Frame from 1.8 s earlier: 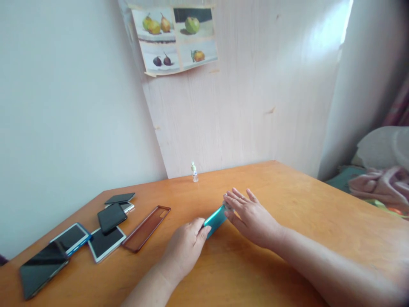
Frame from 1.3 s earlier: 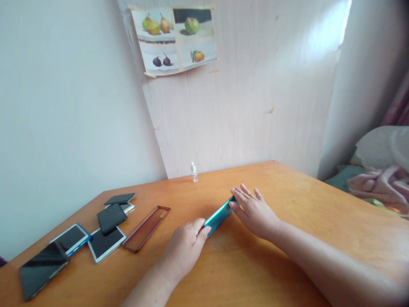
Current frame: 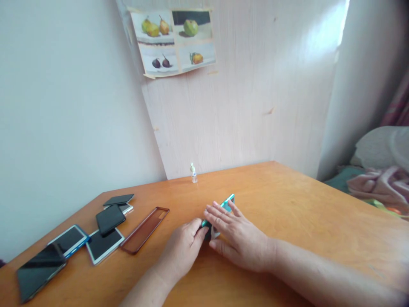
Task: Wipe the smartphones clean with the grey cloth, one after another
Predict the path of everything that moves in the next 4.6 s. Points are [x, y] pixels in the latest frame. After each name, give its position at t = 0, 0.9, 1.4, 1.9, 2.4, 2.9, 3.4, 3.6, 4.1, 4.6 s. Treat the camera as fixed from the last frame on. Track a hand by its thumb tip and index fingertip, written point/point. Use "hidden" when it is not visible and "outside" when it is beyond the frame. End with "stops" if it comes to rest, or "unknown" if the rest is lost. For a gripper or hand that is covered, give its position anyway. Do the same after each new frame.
teal smartphone: [219, 215] [217, 217] [211, 219] [215, 221] [216, 220] [217, 222] [217, 226] stops
grey cloth: [215, 230] [238, 209] [234, 210] [233, 212] [231, 210] [213, 219] [211, 219] [224, 207] [224, 213] [218, 226]
left hand: [205, 227]/[205, 235] [203, 225]/[200, 237] [199, 224]/[201, 222] [211, 243]/[203, 229] [214, 241]/[206, 220] [214, 241]/[207, 224] [214, 246]/[207, 225] [216, 250]/[209, 225] [216, 250]/[206, 216] [208, 248]/[205, 218]
right hand: [215, 240]/[206, 212] [240, 208]/[242, 212] [236, 211]/[233, 213] [232, 212]/[231, 214] [233, 206]/[232, 208] [223, 237]/[213, 223] [221, 236]/[211, 223] [227, 221]/[221, 210] [229, 219]/[224, 210] [225, 218]/[220, 213]

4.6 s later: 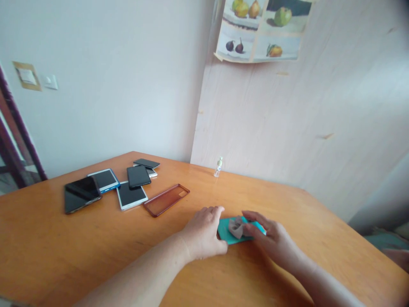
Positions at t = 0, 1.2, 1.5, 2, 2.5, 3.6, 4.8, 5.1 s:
teal smartphone: [240, 230] [229, 223] [228, 221] [228, 218] [228, 218] stops
grey cloth: [237, 228] [216, 205] [244, 224] [225, 209] [218, 204] [248, 219] [243, 216] [218, 199]
left hand: [223, 244]/[226, 214] [234, 230]/[218, 204] [263, 261]/[244, 223] [242, 230]/[225, 208] [236, 226]/[219, 204] [265, 247]/[253, 220] [258, 242]/[246, 215] [237, 218]/[220, 199]
right hand: [249, 223]/[242, 216] [240, 240]/[245, 224] [240, 239]/[244, 224] [236, 241]/[241, 224] [236, 240]/[240, 223] [243, 229]/[245, 225] [242, 229]/[246, 224] [239, 233]/[245, 224]

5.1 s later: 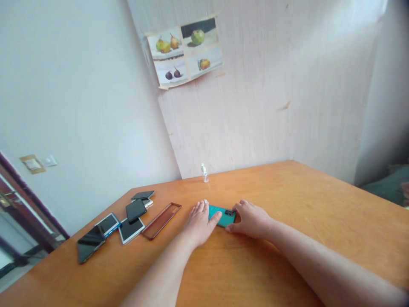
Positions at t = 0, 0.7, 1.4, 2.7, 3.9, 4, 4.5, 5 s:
grey cloth: [204, 204] [223, 209] [224, 214] [226, 215] [218, 215] [201, 211] [209, 211] [211, 209]
left hand: [222, 215]/[209, 202] [235, 225]/[230, 209] [241, 232]/[236, 211] [237, 232]/[235, 213] [235, 232]/[226, 210] [225, 221]/[212, 205] [230, 223]/[218, 206] [230, 223]/[221, 206]

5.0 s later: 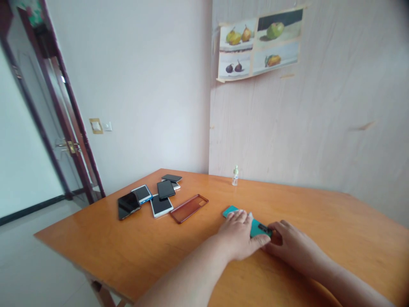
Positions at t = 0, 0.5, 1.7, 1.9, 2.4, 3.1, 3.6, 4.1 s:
grey cloth: [243, 215] [255, 222] [256, 222] [244, 213] [233, 207] [238, 210] stops
left hand: [269, 239]/[253, 215] [276, 242]/[264, 223] [276, 247]/[267, 224] [266, 236]/[254, 217] [253, 224]/[240, 208] [258, 229]/[242, 210] [258, 232]/[242, 211] [256, 232]/[240, 211]

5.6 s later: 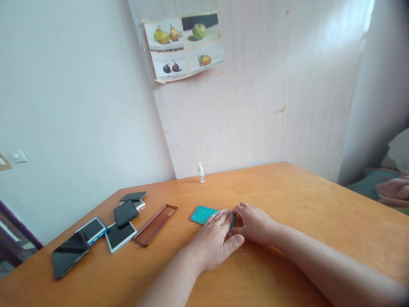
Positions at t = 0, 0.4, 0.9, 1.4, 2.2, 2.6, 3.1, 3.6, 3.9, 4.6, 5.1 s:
teal smartphone: [213, 218] [214, 218] [213, 217] [220, 216] [222, 217] [224, 218] stops
grey cloth: [226, 215] [203, 208] [215, 211] [214, 216] [233, 208] [240, 204] [244, 203] [223, 231] [238, 212] hidden hidden
left hand: [240, 236]/[233, 213] [221, 220]/[210, 206] [229, 225]/[224, 212] [214, 226]/[215, 213] [214, 215]/[213, 210] [213, 228]/[210, 209] [228, 242]/[217, 223] [223, 239]/[218, 221] [223, 241]/[218, 221] [220, 239]/[219, 218] [220, 238]/[219, 217]
right hand: [231, 231]/[236, 221] [230, 233]/[235, 220] [230, 231]/[235, 219] [239, 221]/[238, 212] [233, 210]/[230, 207] [242, 202]/[239, 200] [244, 202]/[244, 202] [233, 238]/[220, 227] [241, 222]/[234, 211] [238, 232]/[227, 217] [235, 228]/[227, 215]

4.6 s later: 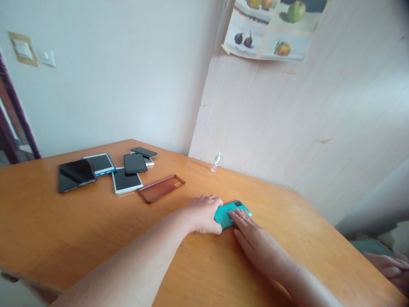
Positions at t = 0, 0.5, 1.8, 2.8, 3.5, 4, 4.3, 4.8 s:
teal smartphone: [231, 214] [231, 214] [235, 219] [236, 221] [237, 221] [238, 219] [235, 217] [232, 212]
grey cloth: hidden hidden [241, 211] [243, 211] [233, 217] [233, 216] [245, 215] [246, 212]
left hand: [220, 229]/[223, 211] [220, 229]/[224, 209] [225, 234]/[227, 210] [227, 238]/[228, 200] [227, 236]/[228, 205] [227, 235]/[228, 208] [226, 232]/[226, 210] [224, 228]/[222, 213]
right hand: [238, 232]/[231, 213] [236, 226]/[230, 211] [240, 214]/[236, 206] [242, 221]/[240, 208] [236, 229]/[232, 213] [236, 228]/[231, 212] [244, 223]/[241, 211] [243, 223]/[244, 210]

